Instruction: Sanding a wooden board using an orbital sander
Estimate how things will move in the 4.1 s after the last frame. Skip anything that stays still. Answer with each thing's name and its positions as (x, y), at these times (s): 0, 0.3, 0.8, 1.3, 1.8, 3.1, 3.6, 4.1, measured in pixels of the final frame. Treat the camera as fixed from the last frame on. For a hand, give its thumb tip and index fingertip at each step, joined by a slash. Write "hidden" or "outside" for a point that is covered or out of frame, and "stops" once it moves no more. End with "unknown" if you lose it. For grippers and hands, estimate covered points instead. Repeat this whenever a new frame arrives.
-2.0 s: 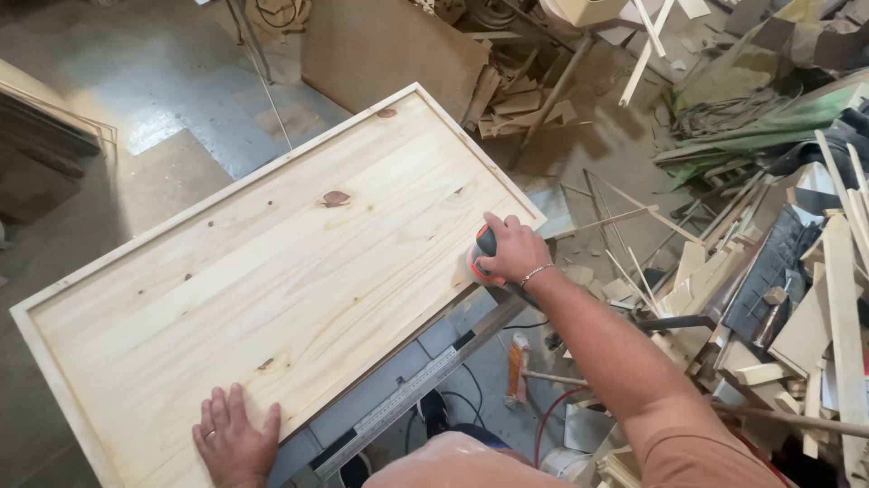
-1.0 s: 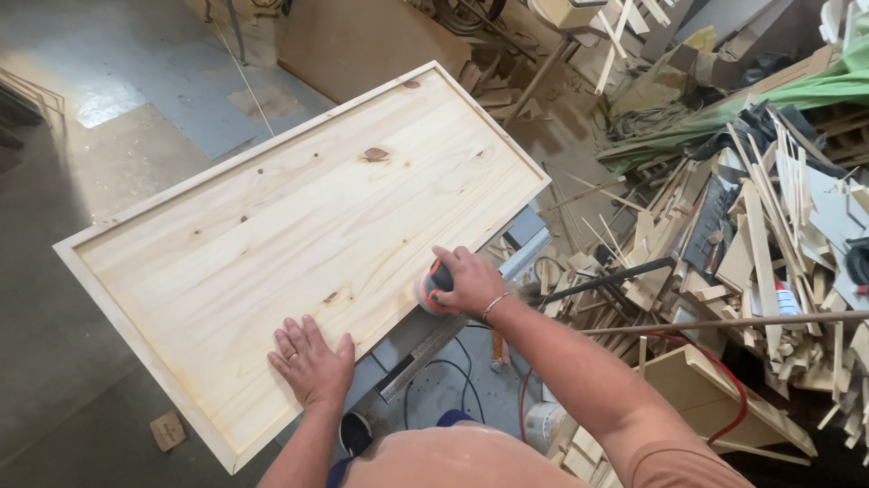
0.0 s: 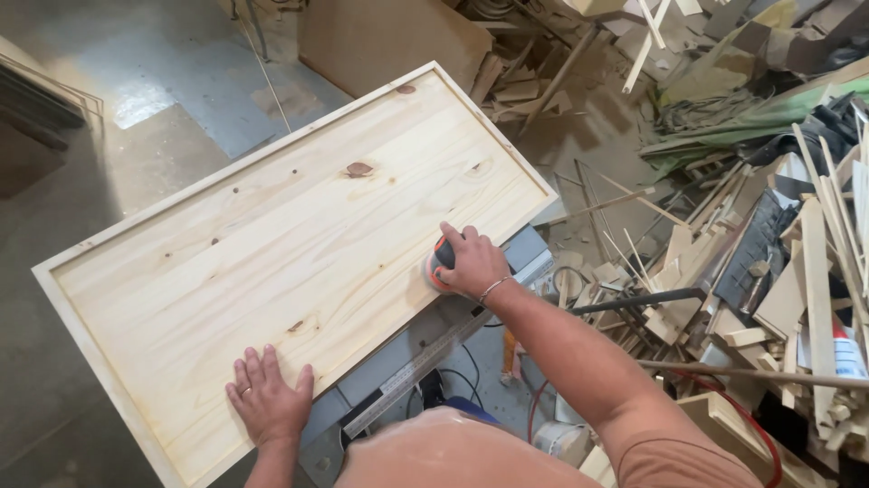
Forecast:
orange and black orbital sander: (445, 263) (496, 225) (532, 203) (466, 263) (386, 333) (510, 235) (571, 199) (565, 178)
right hand: (440, 272)/(443, 225) (494, 231)/(498, 188) (538, 203)/(539, 168) (462, 270)/(466, 224) (383, 343)/(379, 294) (510, 240)/(514, 198) (568, 199)/(580, 166) (567, 180)/(569, 142)

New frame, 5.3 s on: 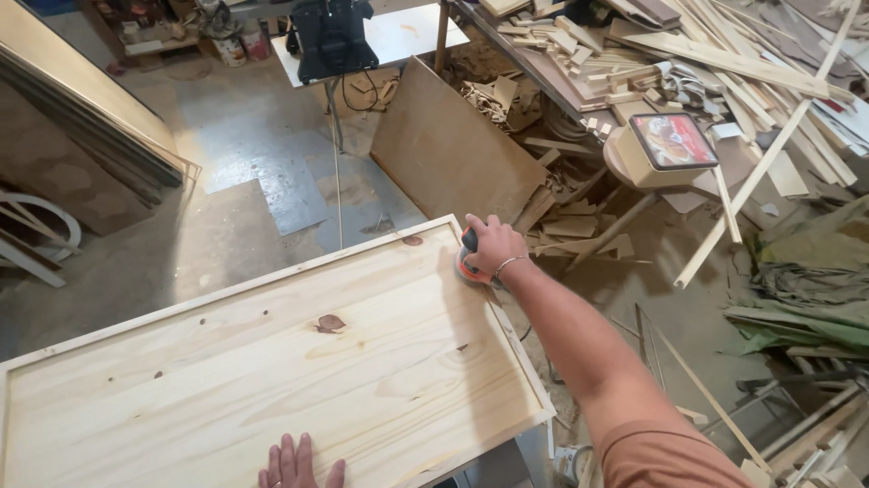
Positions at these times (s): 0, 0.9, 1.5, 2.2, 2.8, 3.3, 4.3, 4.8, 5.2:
orange and black orbital sander: (472, 256) (501, 326) (540, 428) (523, 376) (492, 296) (477, 255) (510, 334) (540, 410) (548, 444)
right hand: (473, 257)/(468, 222) (501, 335)/(498, 289) (538, 442)/(540, 386) (521, 387)/(521, 336) (492, 302)/(487, 260) (477, 256)/(470, 219) (512, 339)/(506, 289) (538, 421)/(538, 364) (547, 458)/(548, 399)

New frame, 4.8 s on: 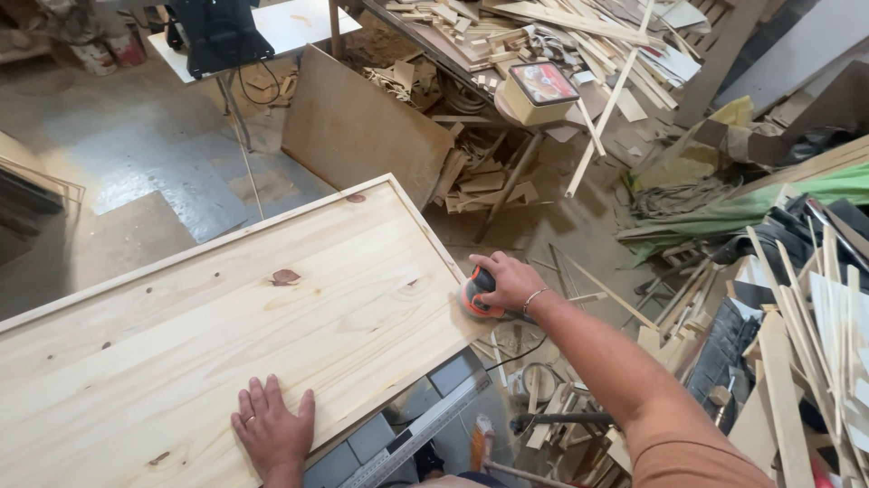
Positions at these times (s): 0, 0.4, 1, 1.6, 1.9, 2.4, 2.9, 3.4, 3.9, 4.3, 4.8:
orange and black orbital sander: (481, 293) (492, 316) (460, 268) (424, 214) (413, 194) (408, 186) (440, 227) (470, 291) (484, 318) (466, 281) (434, 238)
right hand: (481, 300)/(473, 259) (493, 326)/(485, 283) (460, 275)/(451, 236) (426, 219)/(413, 186) (413, 195)/(401, 165) (407, 186)/(395, 156) (442, 229)/(429, 195) (471, 298)/(462, 258) (483, 327)/(475, 284) (466, 290)/(458, 250) (437, 244)/(424, 209)

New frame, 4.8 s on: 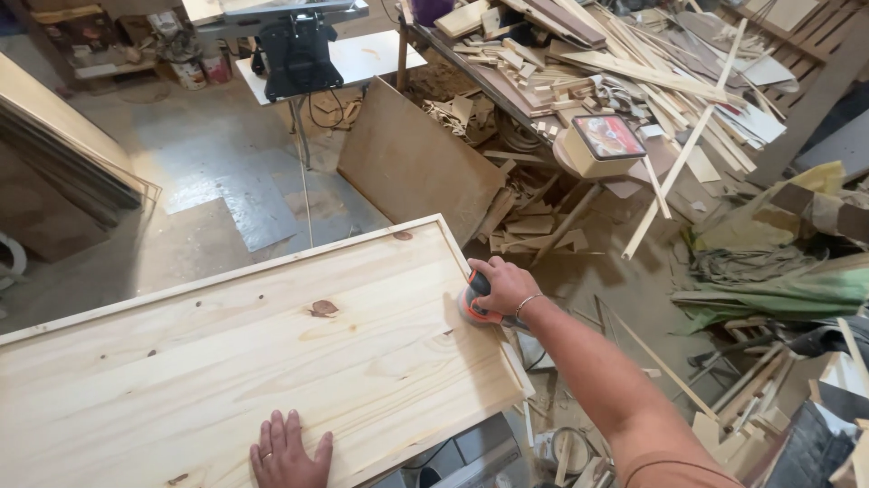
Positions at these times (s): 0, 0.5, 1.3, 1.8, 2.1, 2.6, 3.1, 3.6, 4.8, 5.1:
orange and black orbital sander: (478, 297) (462, 249) (448, 218) (463, 253) (478, 284) (507, 342) (529, 393) (462, 426) (501, 406) (525, 387)
right hand: (480, 304)/(471, 265) (461, 254)/(452, 219) (450, 216)/(443, 187) (465, 256)/(455, 221) (480, 290)/(471, 250) (508, 351)/(501, 307) (528, 403)/(524, 352) (455, 440)/(455, 387) (497, 418)/(503, 368) (525, 398)/(526, 350)

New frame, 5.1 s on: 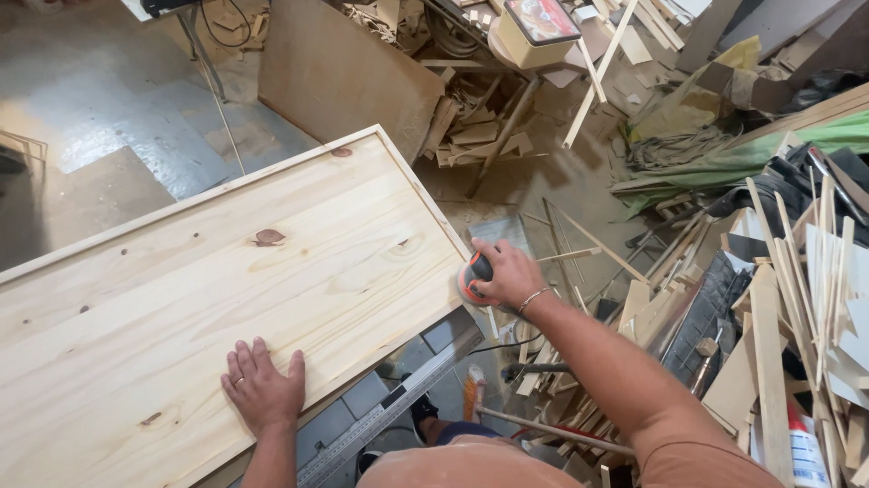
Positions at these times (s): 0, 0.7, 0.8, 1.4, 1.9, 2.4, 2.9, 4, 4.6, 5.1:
orange and black orbital sander: (478, 277) (449, 218) (444, 208) (410, 155) (388, 126) (355, 114) (308, 131) (388, 140) (443, 204) (493, 272)
right hand: (479, 286)/(476, 243) (452, 222)/(445, 183) (447, 212)/(438, 173) (412, 156)/(402, 120) (386, 124)/(379, 90) (353, 111)/(342, 78) (310, 128)/(287, 96) (390, 144)/(372, 109) (447, 214)/(431, 175) (496, 282)/(486, 240)

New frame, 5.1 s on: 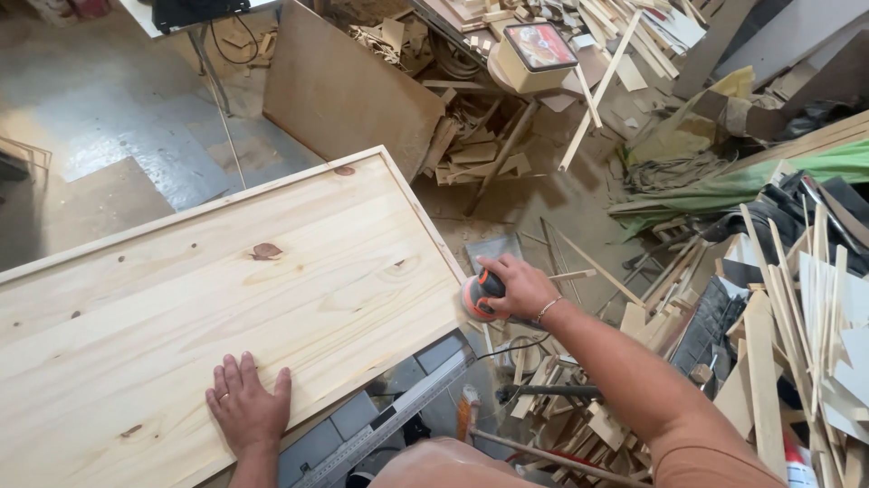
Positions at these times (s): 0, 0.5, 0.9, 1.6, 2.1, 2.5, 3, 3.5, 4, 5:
orange and black orbital sander: (485, 293) (430, 338) (358, 389) (356, 383) (432, 336) (476, 306) (454, 258) (425, 200) (398, 156) (293, 152)
right hand: (487, 303)/(479, 261) (432, 351)/(420, 305) (359, 405)/(339, 360) (358, 403)/(340, 355) (431, 349)/(430, 301) (475, 316)/(475, 271) (458, 265)/(451, 225) (427, 204)/(418, 166) (400, 157)/(391, 123) (292, 149)/(271, 119)

